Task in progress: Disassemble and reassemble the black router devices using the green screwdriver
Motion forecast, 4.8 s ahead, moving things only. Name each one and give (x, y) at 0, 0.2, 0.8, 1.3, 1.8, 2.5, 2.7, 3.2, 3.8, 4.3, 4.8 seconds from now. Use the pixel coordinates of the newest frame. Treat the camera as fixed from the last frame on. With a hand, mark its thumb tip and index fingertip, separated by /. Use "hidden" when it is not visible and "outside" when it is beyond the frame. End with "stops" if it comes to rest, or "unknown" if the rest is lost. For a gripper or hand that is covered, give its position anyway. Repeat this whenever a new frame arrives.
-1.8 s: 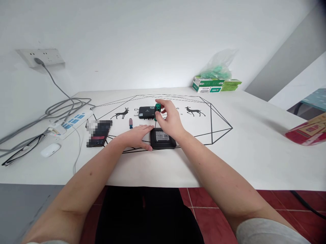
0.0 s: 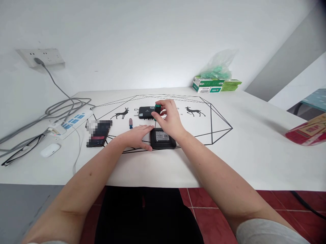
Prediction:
green-handled screwdriver: (157, 111) (158, 111) (156, 112) (157, 111) (158, 110) (160, 108) (161, 107) (161, 107) (158, 112) (155, 114) (154, 118)
left hand: (153, 150)/(154, 127) (153, 151)/(155, 127) (153, 151)/(155, 127) (153, 151)/(154, 127) (153, 151)/(155, 127) (150, 130)/(149, 131) (149, 130)/(148, 129) (138, 123)/(140, 123) (156, 151)/(160, 130) (155, 147)/(158, 128) (155, 147)/(157, 128)
right hand: (154, 113)/(155, 104) (155, 114)/(156, 105) (161, 112)/(152, 103) (154, 115)/(154, 103) (156, 114)/(157, 101) (158, 111)/(162, 99) (158, 110)/(163, 100) (158, 111)/(162, 99) (155, 115)/(157, 105) (152, 117)/(154, 107) (147, 119)/(153, 113)

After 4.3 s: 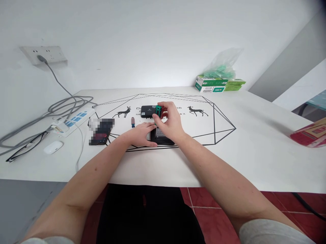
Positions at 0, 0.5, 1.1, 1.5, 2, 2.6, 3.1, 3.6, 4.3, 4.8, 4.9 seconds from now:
green-handled screwdriver: (158, 113) (157, 117) (155, 120) (155, 117) stops
right hand: (155, 115)/(157, 106) (150, 118)/(156, 112) (159, 115)/(151, 113) (152, 116)/(155, 112) (157, 117)/(153, 110) (162, 113)/(153, 112) (152, 119)/(153, 110) (162, 114)/(153, 111) (154, 119)/(153, 109) (161, 115)/(151, 110) (161, 114)/(152, 111)

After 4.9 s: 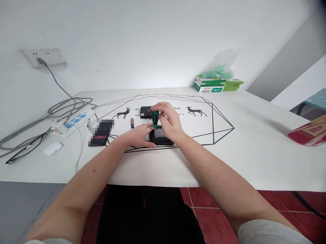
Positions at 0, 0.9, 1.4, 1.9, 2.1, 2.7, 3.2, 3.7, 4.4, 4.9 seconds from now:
right hand: (160, 115)/(151, 112) (155, 117)/(153, 108) (155, 116)/(155, 107) (155, 117)/(156, 107) (154, 117)/(154, 109) (155, 115)/(156, 107) (155, 117)/(151, 110) stops

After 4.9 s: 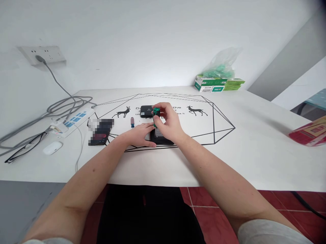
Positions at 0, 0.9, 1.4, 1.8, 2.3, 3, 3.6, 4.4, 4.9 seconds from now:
green-handled screwdriver: (156, 115) (156, 114) (161, 109) (166, 106) (176, 103) (178, 114) (180, 121) stops
small pink and blue screwdriver: (132, 123) (132, 123) (132, 123) (132, 122) (132, 121) (132, 116) (132, 113) (139, 110) (136, 110)
black router casing: (162, 137) (162, 137) (163, 136) (162, 135) (162, 135) (162, 135) (158, 133) (156, 132) (155, 133)
left hand: (156, 146)/(159, 128) (157, 146)/(159, 127) (157, 141)/(157, 130) (146, 124)/(146, 127) (135, 120)/(132, 119) (133, 109)/(131, 114) (136, 111)/(129, 111) (143, 115)/(134, 103) (142, 112)/(130, 103)
right hand: (155, 117)/(154, 108) (153, 118)/(154, 105) (157, 112)/(161, 101) (162, 107)/(168, 98) (172, 103)/(174, 96) (162, 136)/(158, 123) (158, 145)/(150, 124) (154, 144)/(148, 124) (153, 143)/(150, 125)

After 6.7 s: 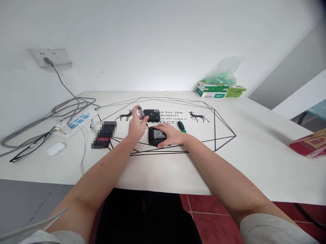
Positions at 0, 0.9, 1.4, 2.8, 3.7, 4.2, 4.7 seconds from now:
small pink and blue screwdriver: (142, 115) (136, 117) (133, 118) (131, 125) stops
black router bottom cover: hidden hidden hidden (161, 125) (164, 149) (161, 151) (161, 153)
green circuit board: hidden hidden hidden (163, 138) (158, 131) stops
left hand: (146, 117)/(137, 106) (143, 118)/(134, 111) (138, 119)/(132, 111) (156, 147)/(157, 125) (153, 140)/(152, 128) stops
right hand: (157, 149)/(151, 127) (158, 149)/(151, 127) (158, 148)/(152, 127) (160, 132)/(157, 117) (178, 152)/(171, 143) (167, 154)/(171, 144) (163, 153)/(167, 145)

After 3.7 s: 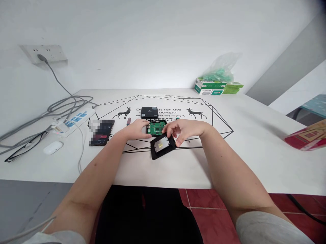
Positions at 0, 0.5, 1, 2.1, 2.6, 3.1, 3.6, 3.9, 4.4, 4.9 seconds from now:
green-handled screwdriver: (178, 122) (178, 122) (178, 122) (178, 122) (178, 122) (185, 121) (190, 121) (191, 121) (192, 121) (194, 121)
green circuit board: (156, 128) (157, 127) (156, 127) hidden (158, 129) (157, 125) (156, 119) (159, 119) (175, 120) (172, 125)
left hand: (151, 137)/(151, 125) (151, 136)/(150, 125) (152, 135)/(150, 123) (152, 133)/(151, 127) (152, 134)/(150, 126) (153, 128)/(151, 125) (152, 120)/(154, 121) (153, 121)/(156, 120) (155, 140)/(155, 127) (148, 134)/(143, 130)
right hand: (176, 148)/(170, 139) (165, 150)/(169, 140) (162, 150)/(165, 141) (150, 126)/(149, 128) (151, 128)/(149, 127) (160, 113)/(161, 113) (188, 126)/(188, 121) (182, 117)/(186, 115) (178, 118)/(179, 111) (175, 122)/(175, 116)

